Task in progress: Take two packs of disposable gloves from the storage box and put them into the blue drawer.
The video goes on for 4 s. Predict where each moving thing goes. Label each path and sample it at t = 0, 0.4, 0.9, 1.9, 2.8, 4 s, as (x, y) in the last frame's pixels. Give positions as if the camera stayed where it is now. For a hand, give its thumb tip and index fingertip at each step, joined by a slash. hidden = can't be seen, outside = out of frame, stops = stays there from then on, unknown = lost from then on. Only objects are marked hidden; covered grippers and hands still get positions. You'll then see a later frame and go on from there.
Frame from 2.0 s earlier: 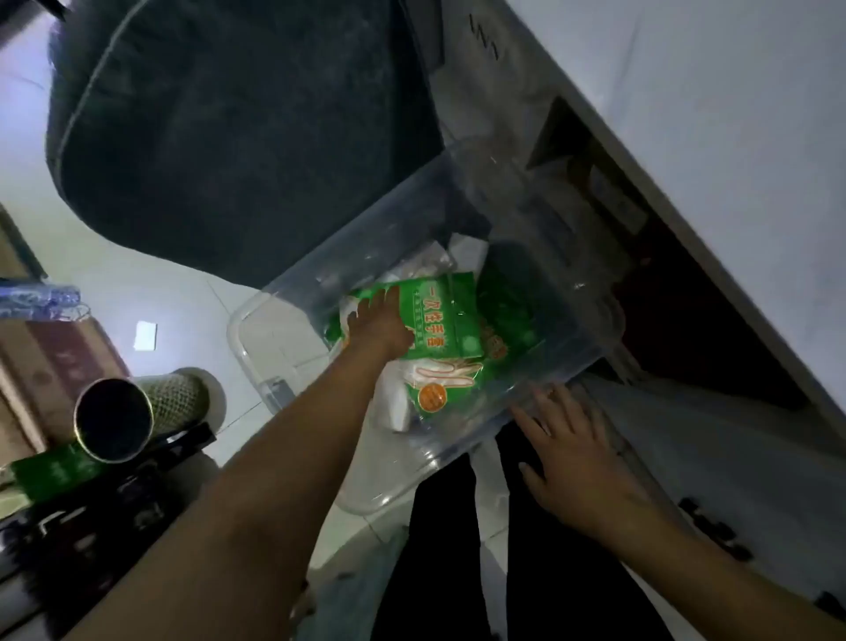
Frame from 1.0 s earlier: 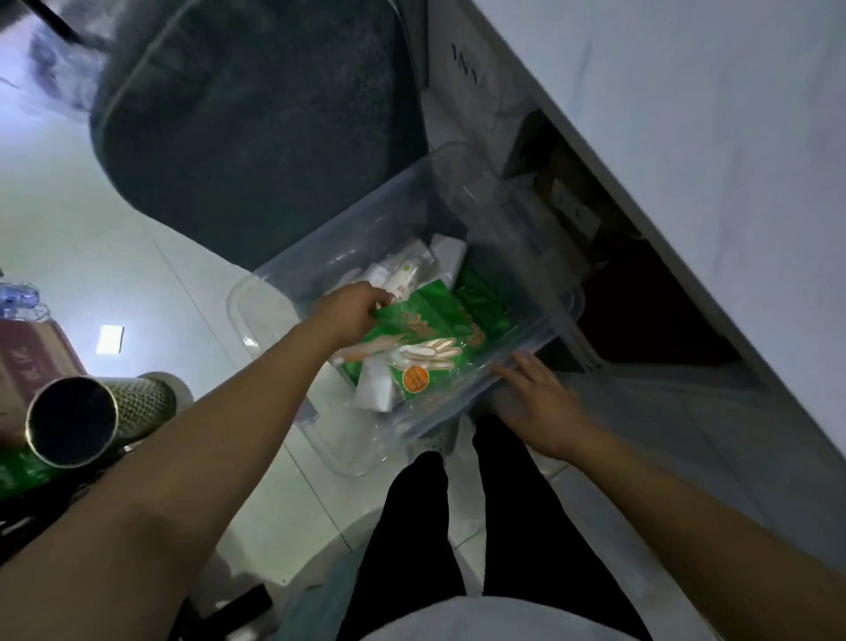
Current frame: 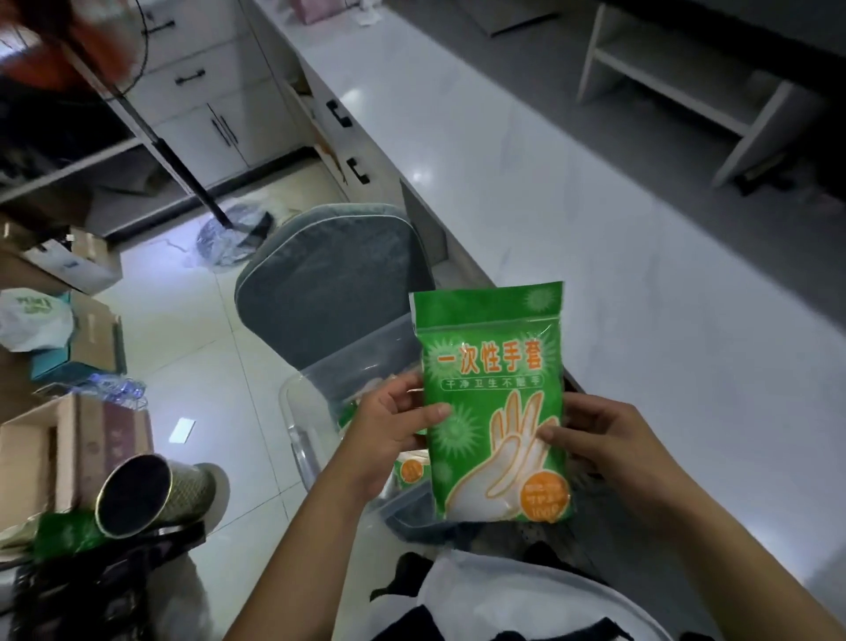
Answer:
green pack of disposable gloves: (492, 403) (545, 398) (551, 370) (515, 460) (576, 408) (666, 362)
green pack of disposable gloves: (411, 468) (411, 468) (411, 468) (446, 448) (380, 328) hidden
left hand: (451, 410)/(445, 380) (495, 399)/(490, 369) (436, 380)/(438, 372) (423, 434)/(420, 419) (356, 358)/(352, 329) (592, 392)/(595, 375)
right hand: (543, 435)/(532, 409) (589, 421)/(577, 399) (569, 385)/(566, 365) (528, 490)/(516, 460) (604, 436)/(594, 413) (723, 404)/(712, 397)

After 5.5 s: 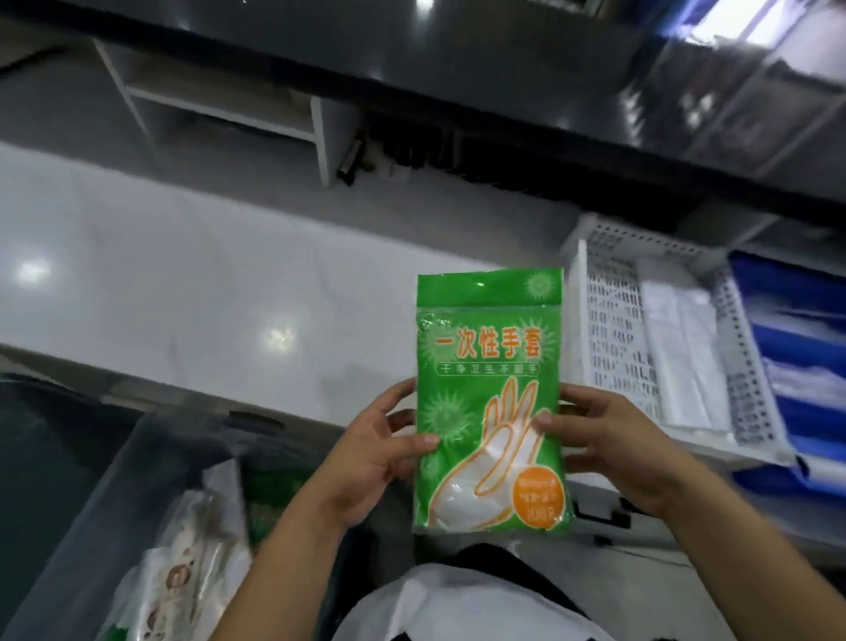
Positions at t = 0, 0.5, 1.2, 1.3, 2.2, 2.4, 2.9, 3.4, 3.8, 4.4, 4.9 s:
green pack of disposable gloves: (490, 402) (756, 438) outside outside outside outside outside outside outside outside outside
left hand: (442, 447)/(432, 385) (619, 453)/(625, 386) outside outside outside/(799, 314) outside/(801, 323) outside/(805, 345) outside/(821, 337) outside/(788, 345) outside/(843, 309) (834, 341)/(796, 301)
right hand: (536, 428)/(520, 402) (769, 491)/(749, 453) outside outside outside outside outside outside outside outside (838, 333)/(836, 300)

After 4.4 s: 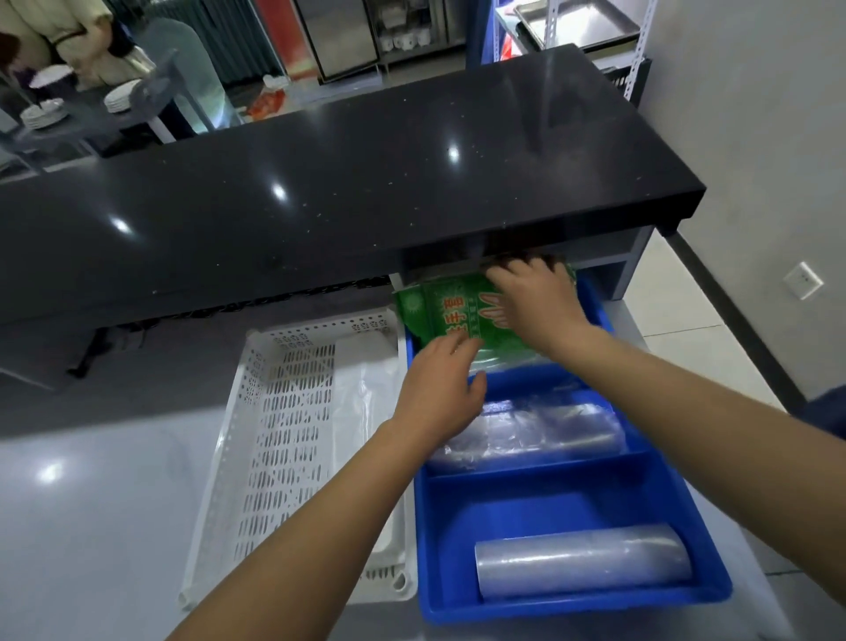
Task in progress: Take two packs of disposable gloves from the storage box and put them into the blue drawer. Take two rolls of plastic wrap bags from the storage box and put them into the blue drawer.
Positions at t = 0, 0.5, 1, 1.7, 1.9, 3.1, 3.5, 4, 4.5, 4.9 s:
green pack of disposable gloves: (478, 315) (491, 310) (492, 311) (479, 337) stops
left hand: (486, 369)/(481, 332) (498, 365)/(472, 325) (513, 368)/(482, 327) outside outside outside outside outside outside outside
right hand: (507, 300)/(492, 274) (516, 346)/(510, 307) (525, 339)/(523, 299) outside outside outside outside outside outside outside

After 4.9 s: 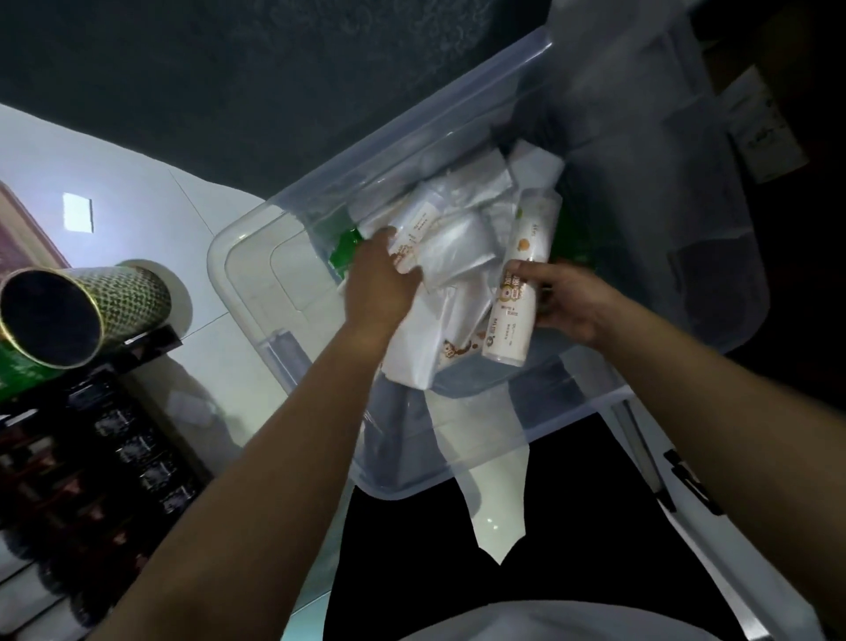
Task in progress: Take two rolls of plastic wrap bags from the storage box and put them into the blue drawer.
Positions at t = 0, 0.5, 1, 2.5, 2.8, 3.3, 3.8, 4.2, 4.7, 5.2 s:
white printed roll of plastic wrap bags: (521, 278) (552, 291) (697, 415) outside outside outside outside outside outside outside
white printed roll of plastic wrap bags: (406, 235) (407, 248) (533, 342) outside outside hidden hidden hidden hidden hidden
left hand: (420, 266)/(396, 231) (407, 288)/(383, 253) (576, 408)/(524, 330) outside outside outside outside unknown
right hand: (507, 271)/(509, 268) (542, 296)/(545, 278) (704, 458)/(662, 364) outside outside outside outside outside outside outside

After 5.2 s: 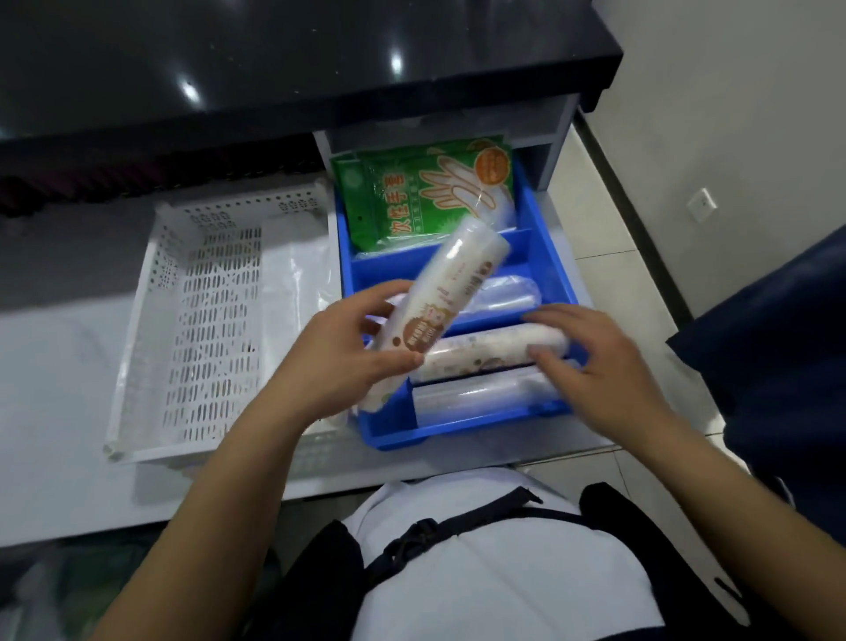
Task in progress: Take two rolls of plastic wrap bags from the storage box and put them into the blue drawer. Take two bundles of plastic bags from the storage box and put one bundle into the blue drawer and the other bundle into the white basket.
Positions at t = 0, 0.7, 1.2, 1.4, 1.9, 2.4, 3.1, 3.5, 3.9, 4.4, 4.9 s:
white printed roll of plastic wrap bags: (486, 352) (520, 335) (520, 335) (520, 335) (520, 335) (520, 335) hidden hidden hidden hidden hidden
white printed roll of plastic wrap bags: (434, 312) (531, 359) (521, 362) (528, 360) (535, 368) (535, 368) hidden hidden hidden hidden hidden
left hand: (422, 357)/(417, 279) (488, 371)/(506, 325) (453, 407)/(446, 339) (424, 432)/(388, 357) (400, 441)/(363, 352) (410, 436)/(370, 348) outside outside outside outside outside
right hand: (532, 349)/(522, 317) (554, 394)/(555, 352) (556, 394)/(559, 344) (560, 393)/(565, 341) (555, 408)/(548, 350) (487, 445)/(465, 396) outside outside outside outside outside

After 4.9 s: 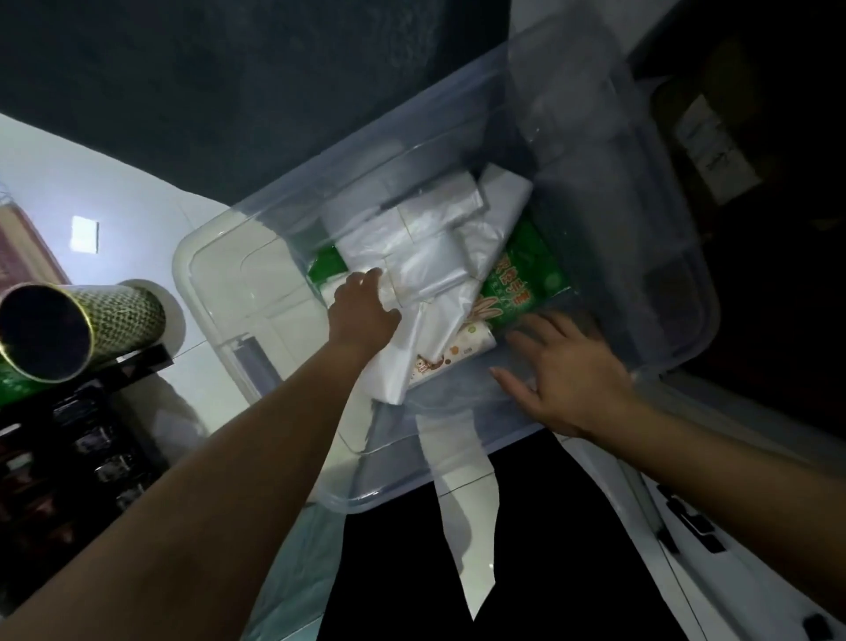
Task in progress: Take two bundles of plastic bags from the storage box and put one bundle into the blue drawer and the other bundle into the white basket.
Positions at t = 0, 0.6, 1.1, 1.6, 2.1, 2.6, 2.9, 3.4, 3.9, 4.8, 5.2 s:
bundle of white plastic bags: (403, 275) (389, 280) (436, 294) (415, 299) (294, 262) (369, 380) hidden hidden hidden hidden hidden
bundle of white plastic bags: (408, 222) (408, 222) (408, 222) (404, 227) (509, 216) hidden hidden hidden hidden hidden hidden
left hand: (397, 311)/(374, 271) (422, 271)/(427, 259) (403, 334)/(406, 316) (380, 340)/(385, 318) (249, 271)/(239, 250) unknown
right hand: (500, 371)/(518, 351) (501, 363)/(516, 333) (475, 229)/(498, 204) (453, 201)/(477, 187) (522, 221)/(519, 199) unknown

